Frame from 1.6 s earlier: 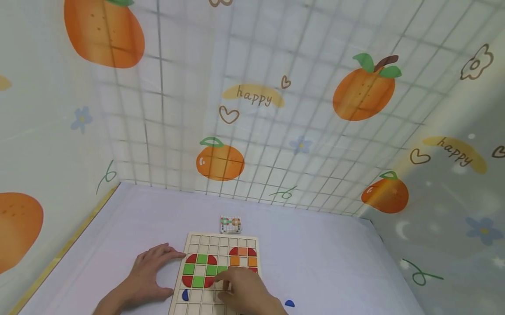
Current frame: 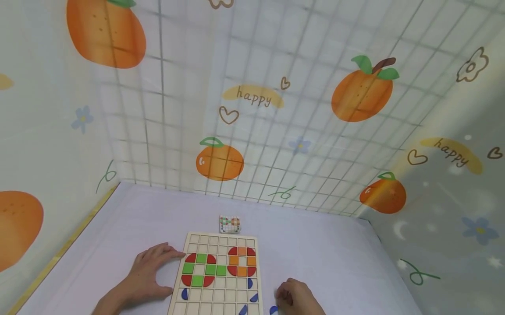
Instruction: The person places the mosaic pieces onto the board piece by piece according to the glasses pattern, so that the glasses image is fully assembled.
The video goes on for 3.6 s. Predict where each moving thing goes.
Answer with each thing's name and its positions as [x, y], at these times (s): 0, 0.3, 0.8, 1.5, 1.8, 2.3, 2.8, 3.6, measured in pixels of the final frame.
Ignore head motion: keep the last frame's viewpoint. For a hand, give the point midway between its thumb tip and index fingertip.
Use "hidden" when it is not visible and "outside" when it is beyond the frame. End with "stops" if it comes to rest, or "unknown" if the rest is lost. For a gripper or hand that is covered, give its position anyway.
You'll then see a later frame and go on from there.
blue semicircle mosaic piece: [274, 310] [275, 310] [272, 306] [219, 294] [191, 310] hidden hidden hidden
right hand: [274, 299] [266, 306] [266, 306] [212, 298] [185, 311] [178, 311] [180, 309] [185, 314]

